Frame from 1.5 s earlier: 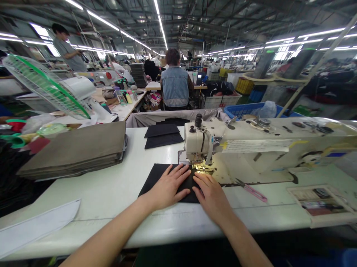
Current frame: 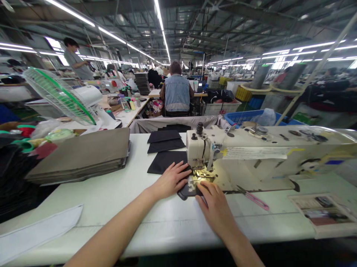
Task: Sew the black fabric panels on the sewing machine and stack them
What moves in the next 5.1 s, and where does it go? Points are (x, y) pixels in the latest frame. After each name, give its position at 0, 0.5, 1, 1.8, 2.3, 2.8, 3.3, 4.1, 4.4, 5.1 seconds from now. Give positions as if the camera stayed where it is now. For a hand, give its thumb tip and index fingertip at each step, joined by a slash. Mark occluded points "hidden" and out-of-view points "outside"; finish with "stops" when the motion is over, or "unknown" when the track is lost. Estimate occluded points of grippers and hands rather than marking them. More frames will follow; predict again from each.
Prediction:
black fabric panel: (170, 163) (167, 167) (169, 176) (176, 200) (171, 193) (171, 191) (170, 189) (170, 164) stops
left hand: (186, 181)/(192, 173) (175, 179)/(180, 169) (156, 177)/(164, 158) (173, 191)/(174, 176) (190, 197)/(196, 182) (190, 194)/(195, 180) (190, 219)/(200, 207) (188, 181)/(193, 174) (188, 182)/(194, 173) (178, 176)/(175, 172)
right hand: (199, 195)/(196, 186) (204, 196)/(201, 190) (204, 196)/(200, 189) (174, 209)/(175, 188) (197, 200)/(193, 187) (197, 196)/(193, 184) (203, 216)/(197, 204) (198, 188)/(195, 182) (199, 195)/(196, 185) (199, 199)/(196, 188)

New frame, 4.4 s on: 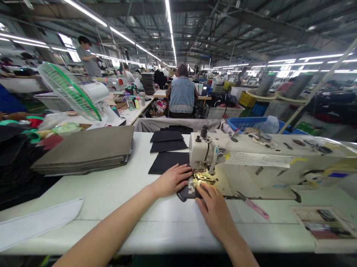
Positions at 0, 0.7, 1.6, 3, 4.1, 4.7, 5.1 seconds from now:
black fabric panel: (171, 164) (169, 164) (169, 139) stops
black fabric panel: hidden hidden (87, 150) (178, 216) (175, 209) stops
left hand: (188, 183)/(194, 175) (178, 177)/(176, 173) (121, 154)/(120, 153) (150, 246)/(146, 251) (161, 193)/(156, 199) (161, 193)/(157, 199) (154, 194)/(150, 201)
right hand: (199, 198)/(196, 187) (198, 202)/(196, 190) (197, 205)/(197, 192) (212, 257)/(203, 259) (201, 200)/(194, 197) (201, 200)/(194, 196) (200, 201)/(195, 199)

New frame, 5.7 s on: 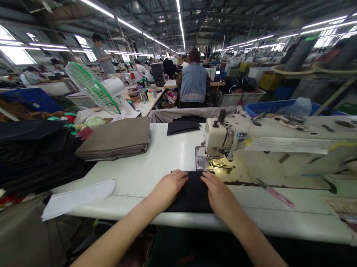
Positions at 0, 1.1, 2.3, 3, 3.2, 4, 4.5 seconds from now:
black fabric panel: (191, 191) (188, 176) (187, 154) (187, 149) (186, 149) (185, 159) (190, 178)
left hand: (182, 184)/(191, 181) (206, 183)/(209, 166) (203, 175)/(211, 168) (203, 167)/(209, 161) (203, 166)/(204, 153) (171, 155)/(176, 139) (203, 186)/(209, 170)
right hand: (209, 185)/(199, 177) (212, 179)/(208, 171) (213, 172)/(209, 169) (216, 181)/(212, 173) (216, 181)/(212, 173) (221, 182)/(218, 175) (212, 186)/(208, 177)

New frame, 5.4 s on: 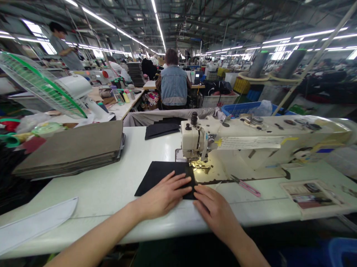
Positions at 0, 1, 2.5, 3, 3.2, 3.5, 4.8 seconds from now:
black fabric panel: (166, 179) (165, 155) (163, 156) (162, 142) stops
black fabric panel: hidden hidden hidden hidden (68, 147) (70, 147) (173, 195)
left hand: (181, 198)/(194, 188) (183, 172)/(189, 166) (180, 174)/(186, 166) (151, 158)/(153, 154) (108, 151)/(112, 157) (112, 153)/(112, 154) (153, 183)/(147, 189)
right hand: (196, 200)/(191, 192) (194, 178)/(191, 174) (198, 187)/(195, 179) (198, 190)/(197, 180) (197, 192)/(197, 181) (198, 192)/(197, 181) (197, 189)/(195, 187)

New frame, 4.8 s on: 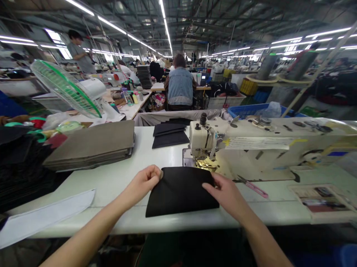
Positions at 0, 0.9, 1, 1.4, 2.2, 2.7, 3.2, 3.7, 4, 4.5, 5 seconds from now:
black fabric panel: (182, 191) (179, 196) (179, 195) (180, 196) (180, 201) (176, 202) (180, 200) (176, 181) (176, 180) (175, 178) (175, 167)
left hand: (163, 178)/(158, 184) (162, 183)/(158, 189) (162, 183)/(158, 189) (163, 184)/(160, 188) (158, 186)/(157, 189) (163, 188)/(169, 186) (181, 205)/(176, 182) (193, 189)/(196, 170) (194, 188)/(197, 169) (193, 187)/(197, 170) (190, 191)/(199, 182)
right hand: (204, 186)/(203, 185) (202, 186)/(199, 185) (202, 185)/(199, 185) (202, 185)/(199, 184) (201, 189)/(200, 189) (201, 190)/(190, 187) (198, 200)/(195, 189) (197, 181)/(194, 173) (197, 180)/(195, 173) (199, 181)/(195, 175) (201, 186)/(196, 182)

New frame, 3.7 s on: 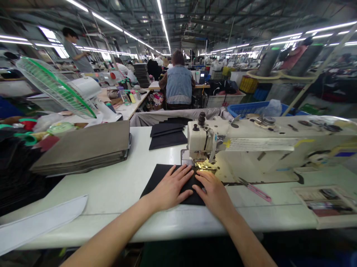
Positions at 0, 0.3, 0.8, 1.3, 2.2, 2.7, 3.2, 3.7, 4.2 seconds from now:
black fabric panel: (173, 184) (174, 183) (173, 182) (172, 170) (170, 154) (170, 157) (163, 158) (175, 186) (175, 183)
left hand: (192, 192)/(195, 172) (193, 191)/(196, 172) (192, 191)/(196, 172) (188, 195)/(198, 185) (187, 171)/(193, 164) (181, 171)/(182, 157) (152, 154)/(150, 138) (180, 189)/(182, 179) (187, 189)/(194, 171)
right hand: (196, 184)/(193, 176) (196, 183)/(193, 175) (198, 184)/(194, 177) (200, 189)/(195, 186) (199, 187)/(196, 179) (204, 188)/(201, 181) (204, 188)/(202, 183) (194, 193)/(190, 183) (197, 190)/(195, 181)

